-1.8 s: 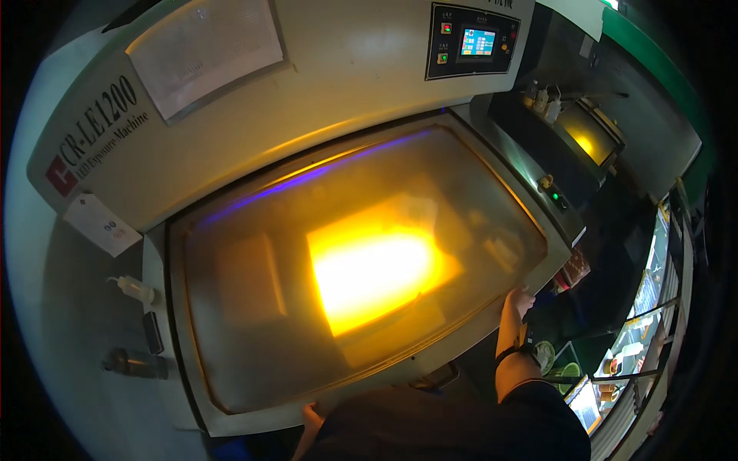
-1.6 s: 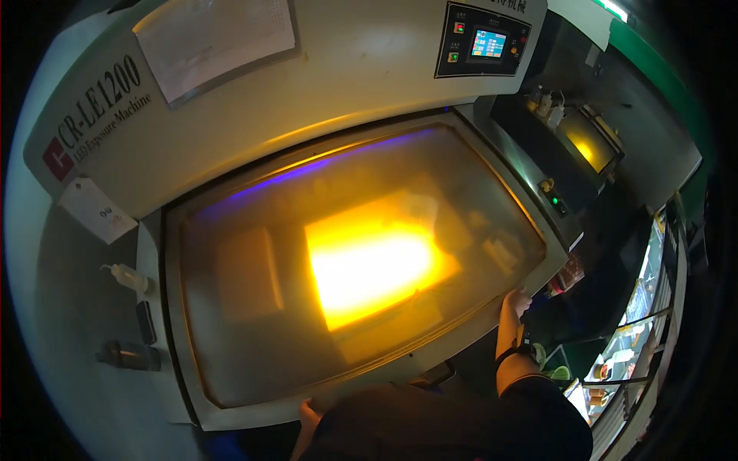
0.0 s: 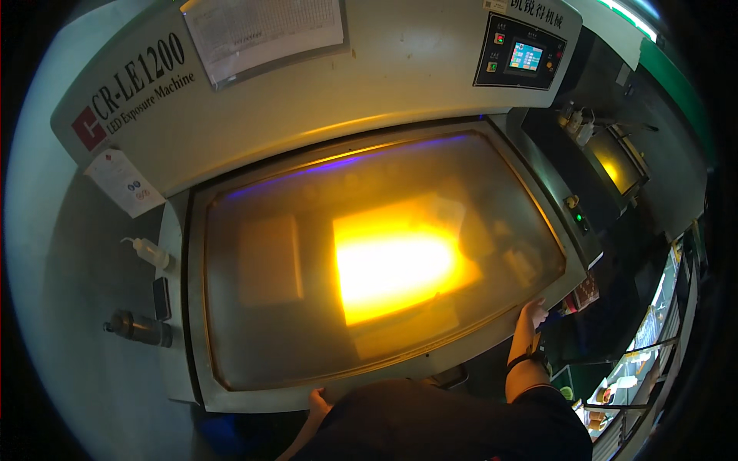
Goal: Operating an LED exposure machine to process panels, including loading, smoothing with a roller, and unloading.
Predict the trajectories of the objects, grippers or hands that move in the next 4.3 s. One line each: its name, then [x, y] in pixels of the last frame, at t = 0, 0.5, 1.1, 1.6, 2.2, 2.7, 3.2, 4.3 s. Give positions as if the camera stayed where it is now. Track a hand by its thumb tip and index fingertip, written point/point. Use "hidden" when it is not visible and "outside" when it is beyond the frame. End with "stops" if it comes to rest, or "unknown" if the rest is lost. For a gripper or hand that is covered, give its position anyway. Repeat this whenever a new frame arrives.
upper glass exposure frame with hinged lid and black handle: [383, 258] [383, 258] [383, 258] [383, 258] [392, 247] [381, 239] [380, 228] [393, 248]
left hand: [324, 390]/[327, 386] [320, 389]/[326, 385] [343, 389]/[365, 382] [415, 384]/[419, 380] [409, 388]/[417, 375] [377, 362]/[385, 368] [375, 355]/[383, 365] [407, 385]/[411, 383]
right hand: [544, 296]/[541, 313] [541, 295]/[539, 311] [428, 394]/[436, 393] [456, 390]/[460, 386] [500, 397]/[499, 393] [492, 399]/[490, 397] [469, 416]/[468, 413] [468, 384]/[468, 382]

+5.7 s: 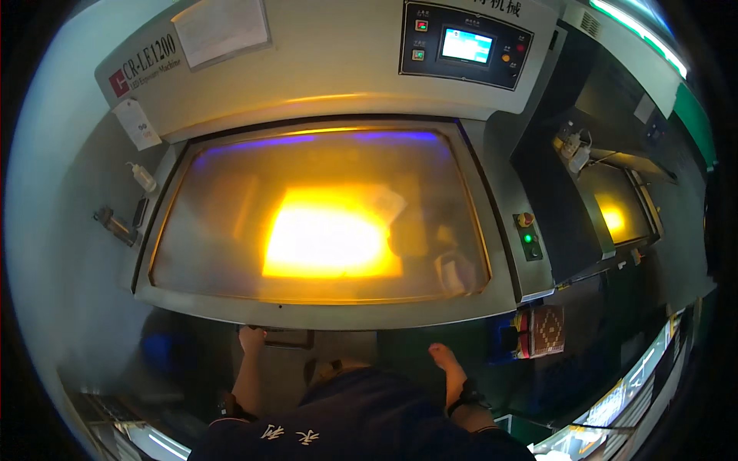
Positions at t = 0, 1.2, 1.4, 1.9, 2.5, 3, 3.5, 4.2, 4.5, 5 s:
upper glass exposure frame with hinged lid and black handle: [321, 217] [330, 214] [326, 215] [323, 221] [315, 231] [315, 231] [315, 231] [295, 208] [287, 177] [250, 122]
left hand: [257, 329]/[258, 332] [273, 326]/[277, 326] [267, 328]/[272, 326] [294, 339]/[307, 344] [307, 338]/[319, 345] [216, 324]/[230, 328] [194, 311]/[205, 324] [202, 269]/[219, 275] [211, 237]/[223, 244] [290, 323]/[295, 331]
right hand: [430, 350]/[429, 348] [399, 368]/[402, 362] [437, 352]/[437, 348] [502, 264]/[530, 248] [511, 263]/[528, 251] [336, 297]/[345, 272] [348, 295]/[361, 275] [306, 322]/[335, 318] [306, 342]/[319, 334] [381, 386]/[384, 385]

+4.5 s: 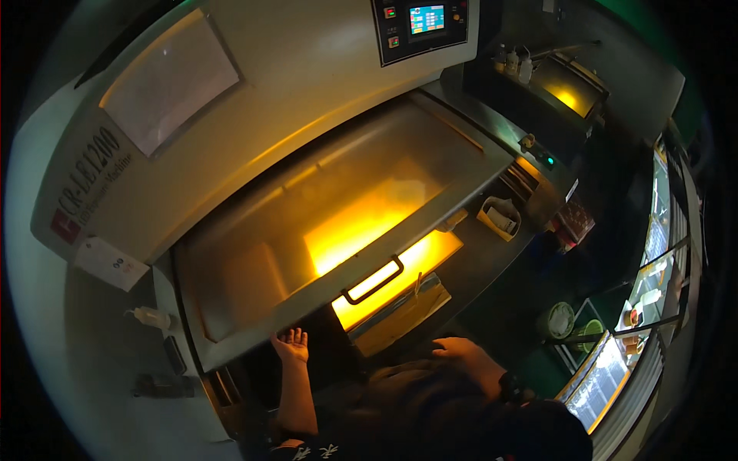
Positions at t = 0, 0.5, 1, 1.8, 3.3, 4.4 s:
upper glass exposure frame with hinged lid and black handle: [334, 219] [360, 162] [360, 162] hidden hidden hidden
lower glass exposure frame with hinged lid and black handle: hidden hidden [338, 230] [379, 276] [359, 171] [360, 156]
dark gray circuit panel: hidden hidden [339, 200] [368, 241] [456, 326] [620, 396]
left hand: [272, 330]/[286, 328] [408, 349]/[416, 352] [365, 313]/[366, 316] [377, 389]/[401, 372] [331, 264]/[365, 190] [437, 371]/[433, 369]
right hand: [432, 353]/[433, 339] [501, 341]/[501, 339] [487, 308]/[483, 304] [454, 277]/[455, 267] [464, 397]/[459, 401] [635, 405]/[654, 397]

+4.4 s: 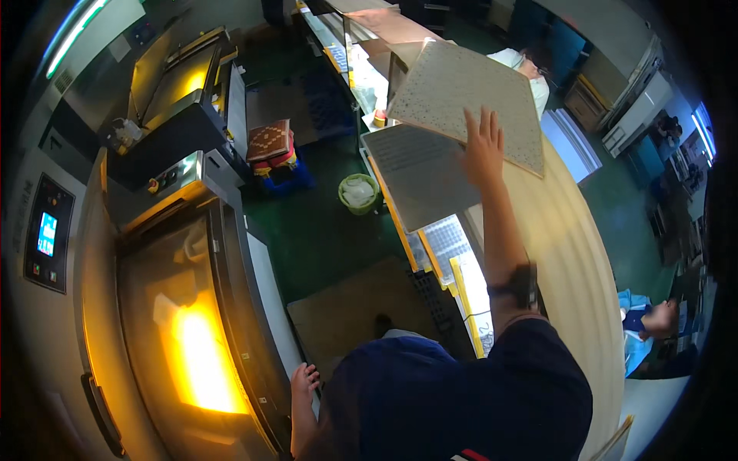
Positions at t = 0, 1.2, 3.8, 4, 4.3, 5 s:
lower glass exposure frame with hinged lid and black handle: [106, 334] [106, 334] [162, 442] [193, 408] [212, 379] [209, 361]
light speckled circuit panel: [473, 104] [219, 294] [177, 355] stops
left hand: [303, 363]/[306, 362] [224, 364]/[223, 357] [340, 362]/[343, 363] [330, 357]/[331, 359] [263, 391]/[263, 398] [231, 371]/[220, 386]
right hand: [455, 155]/[460, 122] [292, 308]/[266, 310] [153, 391]/[141, 393] [247, 381]/[237, 377] [290, 361]/[280, 357] [287, 336]/[292, 341]

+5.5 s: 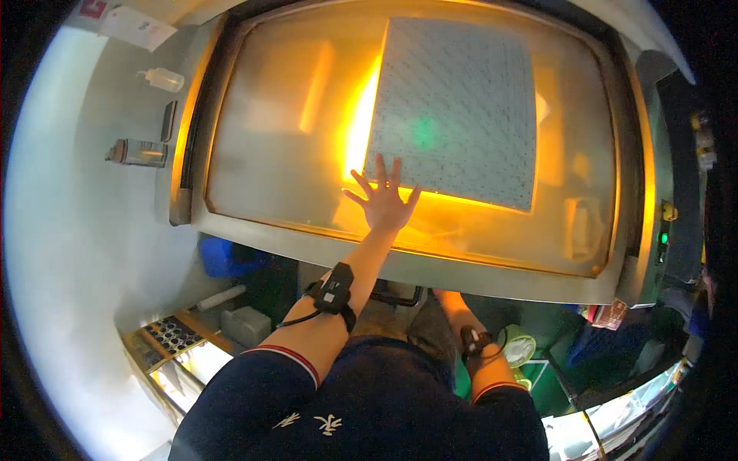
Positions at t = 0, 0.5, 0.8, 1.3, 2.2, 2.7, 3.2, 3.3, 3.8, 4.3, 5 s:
yellow squeegee with blue edge: hidden [413, 326] [448, 258] [443, 81] [496, 116] [496, 46] [487, 242] [482, 238] [474, 249] [434, 133] [508, 29]
left hand: [418, 189]/[396, 158] [397, 322]/[409, 278] [384, 271]/[397, 238] [391, 105]/[402, 74] [441, 120]/[455, 99] [441, 55]/[453, 36] [397, 236]/[425, 215] [398, 242]/[425, 217] [407, 265]/[427, 233] [369, 144]/[392, 118] [461, 37]/[476, 20]
right hand: [435, 270]/[439, 259] [478, 350]/[470, 335] [511, 286]/[503, 263] [507, 104]/[492, 81] [555, 148]/[541, 121] [540, 77]/[530, 57] [549, 260]/[551, 229] [615, 226]/[633, 215] [584, 241]/[597, 218] [485, 158]/[476, 131] [558, 64]/[546, 46]

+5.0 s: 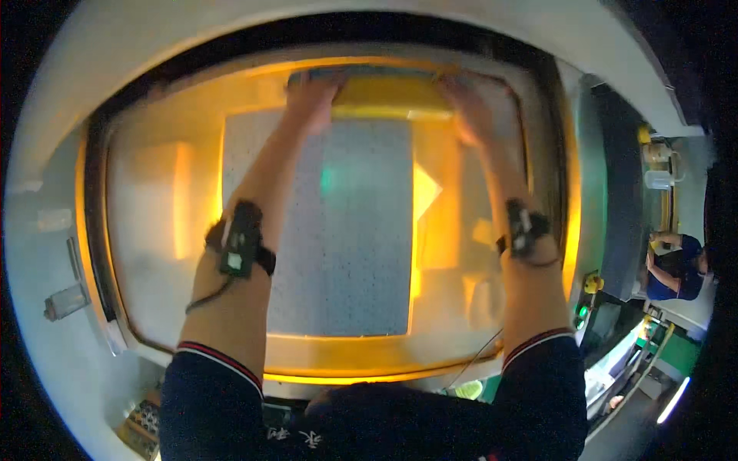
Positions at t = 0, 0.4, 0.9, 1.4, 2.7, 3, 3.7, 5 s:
upper glass exposure frame with hinged lid and black handle: hidden hidden [270, 94] [270, 94] [450, 293] outside outside outside
dark glossy panel with tan edges: hidden hidden hidden hidden outside outside outside [169, 297]
yellow squeegee with blue edge: [381, 95] [358, 322] [368, 324] [293, 316] [274, 361] [274, 361] hidden hidden
left hand: [320, 111]/[340, 77] [300, 322]/[319, 298] [289, 325]/[304, 302] [253, 323]/[260, 302] [223, 396]/[255, 386] outside [169, 443]/[203, 430] [132, 274]/[124, 257]
right hand: [459, 114]/[444, 89] [420, 317]/[408, 298] [431, 330]/[434, 313] [325, 418]/[336, 407] outside outside outside [236, 327]/[244, 305]

